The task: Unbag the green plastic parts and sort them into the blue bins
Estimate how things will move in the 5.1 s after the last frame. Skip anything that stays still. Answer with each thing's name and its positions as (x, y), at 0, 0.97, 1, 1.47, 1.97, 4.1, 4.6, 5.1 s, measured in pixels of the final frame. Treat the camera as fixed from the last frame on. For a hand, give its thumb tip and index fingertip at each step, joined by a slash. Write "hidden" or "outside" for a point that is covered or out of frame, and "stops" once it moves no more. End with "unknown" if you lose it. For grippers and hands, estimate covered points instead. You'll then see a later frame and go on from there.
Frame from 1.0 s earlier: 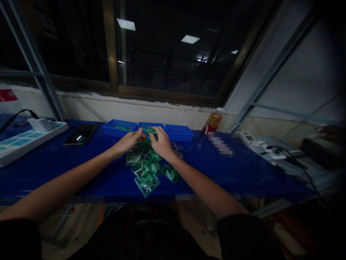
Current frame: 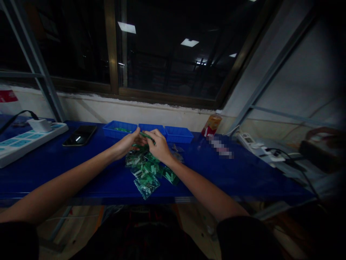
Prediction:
small clear bag of green plastic parts: (146, 136) (151, 135) (151, 135) (145, 135) (117, 111) hidden hidden (142, 130)
left hand: (141, 128)/(146, 141) (148, 145)/(152, 140) (149, 146)/(152, 141) (143, 131)/(143, 137) (115, 113)/(115, 111) (141, 148)/(139, 134) (138, 142)/(139, 139) (140, 130)/(140, 129)
right hand: (149, 138)/(142, 133) (152, 135)/(154, 129) (153, 136)/(154, 129) (151, 139)/(144, 138) (146, 138)/(146, 134) unknown

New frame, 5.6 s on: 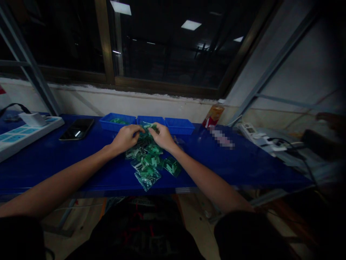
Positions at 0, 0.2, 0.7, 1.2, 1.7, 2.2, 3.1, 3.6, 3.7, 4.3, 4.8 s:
small clear bag of green plastic parts: (149, 129) (147, 128) (141, 129) (149, 128) (143, 129) (151, 127) (144, 126) (146, 129) (147, 130) (143, 123) (152, 125)
left hand: (138, 132)/(145, 133) (140, 129)/(142, 130) (138, 123)/(137, 125) (146, 132)/(147, 134) (140, 127)/(140, 129) (144, 132)/(150, 129) (140, 125)/(142, 124) (140, 120)/(145, 132) (139, 121)/(144, 132) (138, 126)/(142, 122) (140, 129)/(148, 128)
right hand: (148, 129)/(149, 130) (146, 131)/(144, 128) (151, 132)/(142, 127) (149, 126)/(146, 129) (150, 134)/(139, 131) (148, 125)/(146, 128) (151, 122)/(145, 134) (148, 131)/(142, 129) (150, 132)/(142, 125) (150, 123)/(145, 130) (152, 123)/(147, 128)

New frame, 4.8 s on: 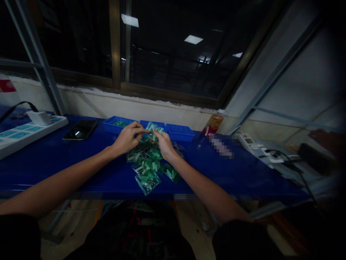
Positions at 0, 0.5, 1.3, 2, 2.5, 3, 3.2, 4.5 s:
small clear bag of green plastic parts: (154, 130) (146, 133) (148, 131) (149, 135) (148, 134) (150, 131) (153, 130) (146, 132)
left hand: (143, 133)/(150, 133) (143, 128)/(143, 130) (139, 122)/(144, 134) (145, 135)/(149, 133) (140, 122)/(145, 136) (144, 133)/(149, 128) (147, 139)/(152, 135) (140, 122)/(143, 136)
right hand: (155, 128)/(149, 133) (156, 137)/(146, 127) (153, 133)/(147, 131) (153, 128)/(147, 138) (149, 136)/(144, 129) (156, 127)/(147, 136) (152, 131)/(147, 135) (153, 134)/(145, 131)

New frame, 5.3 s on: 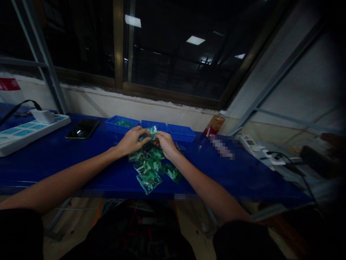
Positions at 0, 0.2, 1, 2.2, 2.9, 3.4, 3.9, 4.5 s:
small clear bag of green plastic parts: (152, 134) (149, 135) (154, 131) (149, 129) (150, 134) (151, 133) (143, 127) (153, 132)
left hand: (150, 139)/(150, 137) (144, 125)/(146, 137) (146, 137)/(151, 133) (144, 124)/(147, 132) (144, 135)/(149, 133) (145, 126)/(148, 131) (145, 130)/(147, 129) (147, 127)/(149, 136)
right hand: (155, 133)/(151, 136) (154, 134)/(149, 133) (155, 130)/(151, 132) (152, 134)/(149, 135) (154, 130)/(149, 135) (150, 138)/(148, 130) (152, 131)/(146, 135) (157, 130)/(153, 130)

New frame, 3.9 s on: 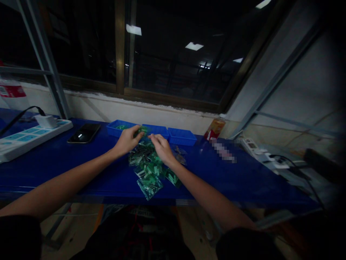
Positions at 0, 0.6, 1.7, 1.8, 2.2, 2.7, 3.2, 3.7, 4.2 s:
small clear bag of green plastic parts: (144, 131) (153, 136) (153, 136) (150, 136) (144, 140) (153, 138) (183, 119) (168, 121) hidden
left hand: (145, 134)/(148, 133) (148, 132)/(150, 140) (149, 139)/(152, 137) (147, 131)/(148, 140) (144, 135)/(143, 138) (149, 142)/(154, 141) (149, 148)/(149, 143) (146, 148)/(145, 142) (139, 146)/(145, 140)
right hand: (152, 135)/(147, 139) (158, 134)/(154, 134) (153, 138)/(149, 139) (152, 140)/(147, 136) (153, 145)/(144, 134) (155, 134)/(151, 141) (188, 121)/(185, 121) (173, 121)/(170, 120) (151, 133)/(152, 130)

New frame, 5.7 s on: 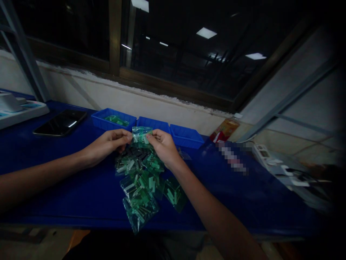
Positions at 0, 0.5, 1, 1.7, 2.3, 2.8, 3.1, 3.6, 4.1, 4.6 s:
small clear bag of green plastic parts: (141, 137) (137, 142) (136, 143) (135, 146) (141, 142) (135, 143) (131, 133) (133, 140) (127, 138) (142, 143)
left hand: (134, 140)/(132, 142) (130, 147)/(127, 150) (132, 148)/(131, 151) (131, 145)/(131, 148) (130, 149)/(138, 141) (128, 136)/(132, 148) (128, 139)/(125, 139) (132, 150)/(135, 150) (129, 138)/(128, 143) (134, 157)/(139, 147)
right hand: (146, 135)/(147, 139) (138, 143)/(137, 146) (139, 145)/(140, 150) (136, 152)/(136, 152) (147, 134)/(146, 130) (143, 144)/(136, 144) (139, 143)/(135, 140) (141, 143)/(135, 142) (136, 145)/(133, 147) (140, 139)/(135, 141)

